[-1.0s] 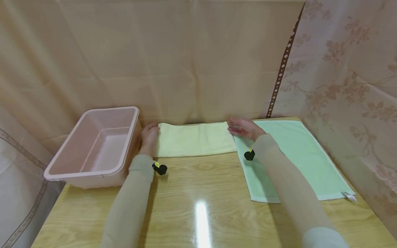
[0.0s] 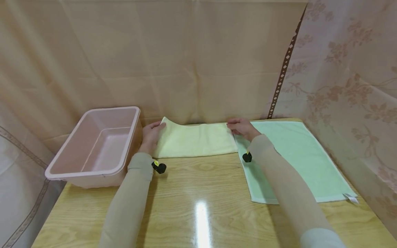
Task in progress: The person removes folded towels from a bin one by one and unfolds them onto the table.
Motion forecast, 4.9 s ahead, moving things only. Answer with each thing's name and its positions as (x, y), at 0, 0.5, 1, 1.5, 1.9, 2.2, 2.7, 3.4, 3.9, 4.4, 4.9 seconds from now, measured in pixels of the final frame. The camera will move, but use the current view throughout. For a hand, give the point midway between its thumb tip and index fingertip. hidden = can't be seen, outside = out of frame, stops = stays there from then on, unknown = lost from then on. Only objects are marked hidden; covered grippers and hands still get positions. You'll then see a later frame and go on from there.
pale yellow towel: (196, 140) (196, 140) (196, 140) (198, 140) (197, 142) (196, 143) (194, 145) (195, 152) (194, 155) (195, 156) (195, 159)
left hand: (166, 123) (170, 126) (174, 131) (176, 135) (171, 141) (170, 145) (176, 162) (173, 187) (171, 181) (170, 169) (168, 176)
right hand: (227, 124) (225, 125) (224, 124) (224, 125) (230, 133) (232, 140) (227, 144) (229, 179) (227, 173) (223, 160) (225, 163)

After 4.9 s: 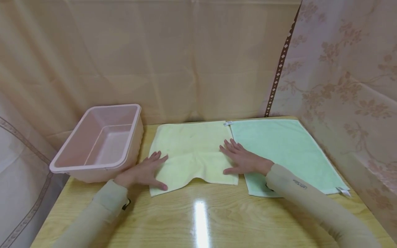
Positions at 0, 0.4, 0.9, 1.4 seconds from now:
right hand: (223, 159) (225, 165) (226, 166) unknown

